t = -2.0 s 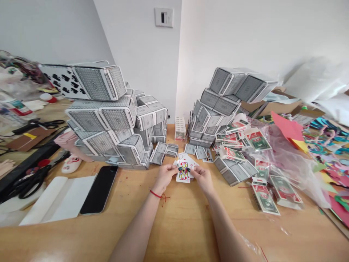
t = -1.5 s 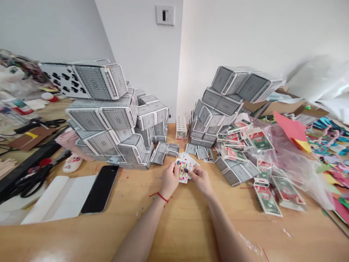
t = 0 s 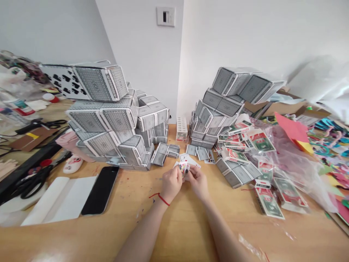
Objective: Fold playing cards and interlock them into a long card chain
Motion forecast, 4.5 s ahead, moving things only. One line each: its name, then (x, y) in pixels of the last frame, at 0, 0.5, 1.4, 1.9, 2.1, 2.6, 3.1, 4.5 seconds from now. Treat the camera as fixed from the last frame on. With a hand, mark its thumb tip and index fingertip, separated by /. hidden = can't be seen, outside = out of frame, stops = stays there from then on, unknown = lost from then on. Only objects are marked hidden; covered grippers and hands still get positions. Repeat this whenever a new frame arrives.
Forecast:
left hand: (179, 170)/(181, 169) (184, 174)/(187, 169) (177, 169)/(178, 172) (178, 169)/(180, 174) (182, 169)/(183, 172) (187, 172)/(188, 168) (179, 167)/(178, 162) (177, 167)/(178, 159)
right hand: (188, 171)/(186, 166) (191, 170)/(188, 172) (185, 173)/(184, 173) (187, 173)/(189, 175) (188, 173)/(190, 175) (184, 175)/(186, 178) (187, 173)/(188, 163) (190, 170)/(190, 161)

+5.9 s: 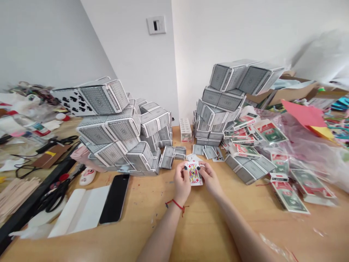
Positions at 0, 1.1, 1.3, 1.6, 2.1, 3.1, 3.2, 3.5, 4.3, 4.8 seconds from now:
left hand: (186, 170)/(187, 164) (188, 171)/(190, 168) (188, 171)/(190, 172) (188, 172)/(191, 173) (192, 171)/(193, 168) (192, 171)/(190, 173) (192, 172)/(191, 175) (184, 167)/(185, 164) (186, 170)/(188, 167) (187, 171)/(189, 169)
right hand: (199, 169)/(198, 165) (198, 170)/(198, 169) (199, 171)/(198, 171) (197, 169)/(195, 171) (198, 169)/(195, 170) (200, 168)/(199, 164) (201, 167)/(199, 164) (195, 173)/(193, 171) (195, 171)/(196, 169) (196, 171)/(196, 169)

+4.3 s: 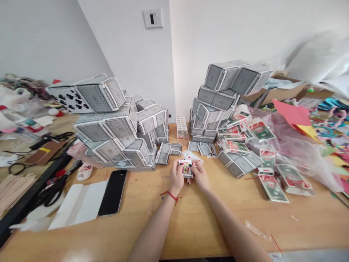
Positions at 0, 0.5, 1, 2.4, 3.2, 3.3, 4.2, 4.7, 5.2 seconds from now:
jack playing card: (187, 170) (186, 170) (188, 173) (185, 169) (186, 168) (187, 168) (195, 162) (198, 160) (195, 164)
folded grey-backed playing card: hidden hidden hidden hidden hidden hidden (178, 165) (177, 165) (187, 166)
left hand: (181, 165)/(183, 163) (182, 166)/(184, 165) (185, 166)/(184, 168) (179, 164)/(181, 163) (181, 164)/(184, 158) (182, 165)/(186, 157) (180, 164)/(181, 160) (179, 163)/(178, 160) (191, 171)/(190, 172)
right hand: (190, 166)/(190, 164) (191, 167)/(190, 164) (191, 168)/(191, 168) (186, 169)/(187, 167) (190, 168)/(187, 167) (190, 167)/(187, 166) (198, 161)/(198, 158) (202, 160)/(203, 157) (200, 162)/(199, 157)

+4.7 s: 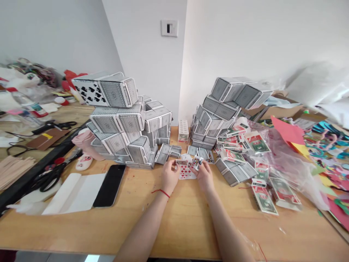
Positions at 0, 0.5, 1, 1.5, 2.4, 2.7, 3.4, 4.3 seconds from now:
jack playing card: (196, 164) (193, 168) (190, 168) (189, 169) (189, 170) (191, 169) (188, 166) (190, 166)
folded grey-backed playing card: (175, 166) (185, 168) hidden hidden hidden hidden hidden hidden
left hand: (177, 165)/(177, 162) (188, 174)/(188, 174) (186, 177)/(186, 179) (185, 177)/(186, 179) (187, 178)/(189, 181) (188, 180)/(190, 183) (186, 172)/(184, 164) (189, 175)/(187, 161)
right hand: (200, 164)/(201, 162) (198, 166)/(197, 161) (192, 168)/(191, 162) (190, 170)/(189, 164) (191, 171)/(190, 167) (191, 172)/(195, 166) (187, 174)/(191, 159) (195, 171)/(192, 159)

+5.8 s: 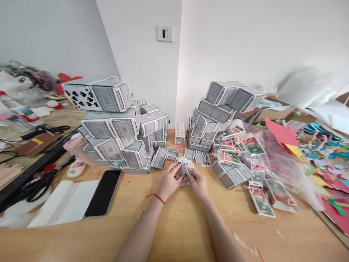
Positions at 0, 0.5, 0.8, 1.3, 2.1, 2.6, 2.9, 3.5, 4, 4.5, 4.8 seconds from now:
jack playing card: (184, 170) (180, 173) (181, 174) (189, 157) (185, 159) stops
ten of diamonds card: (180, 180) (180, 180) (180, 180) (180, 180) (178, 176) (181, 176) (183, 172) (182, 169) (184, 167) (184, 169) (184, 171)
red number playing card: hidden hidden hidden (189, 170) (185, 172) (187, 178) (188, 177) stops
left hand: (181, 177)/(182, 165) (182, 171)/(180, 168) (179, 168)/(177, 177) (174, 166)/(177, 170) (181, 184)/(179, 171) (181, 183)/(178, 171) (179, 175)/(178, 172) (175, 170)/(174, 170) (175, 170)/(175, 172) (178, 172)/(178, 172) (179, 173)/(179, 173)
right hand: (187, 175)/(185, 169) (185, 175)/(186, 175) (184, 176)/(184, 178) (196, 167)/(198, 162) (186, 178)/(186, 170) (189, 173)/(191, 174) (194, 170)/(196, 173) (194, 169)/(194, 172) (198, 167)/(199, 172) (194, 168)/(195, 174) (189, 172)/(191, 176)

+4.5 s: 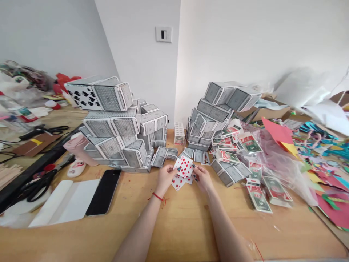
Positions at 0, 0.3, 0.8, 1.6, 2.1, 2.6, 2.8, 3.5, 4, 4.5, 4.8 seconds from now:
ten of diamonds card: (184, 166) (184, 168) (183, 170) stops
left hand: (178, 171)/(178, 170) (179, 171)/(179, 171) (177, 170)/(178, 170) (176, 171)/(178, 172) (176, 169)/(174, 177) (181, 173)/(182, 174) (182, 172)/(181, 174) (179, 172)/(178, 176) (178, 170)/(178, 178) (177, 170)/(178, 172) (181, 174)/(183, 172)
right hand: (194, 167)/(195, 172) (189, 170)/(191, 175) (188, 171)/(189, 173) (188, 171)/(188, 173) (189, 171)/(190, 174) (189, 172)/(191, 175) (189, 172)/(189, 174) (188, 172)/(190, 175) (187, 172)/(189, 175) (186, 171)/(182, 170) (186, 172)/(183, 172)

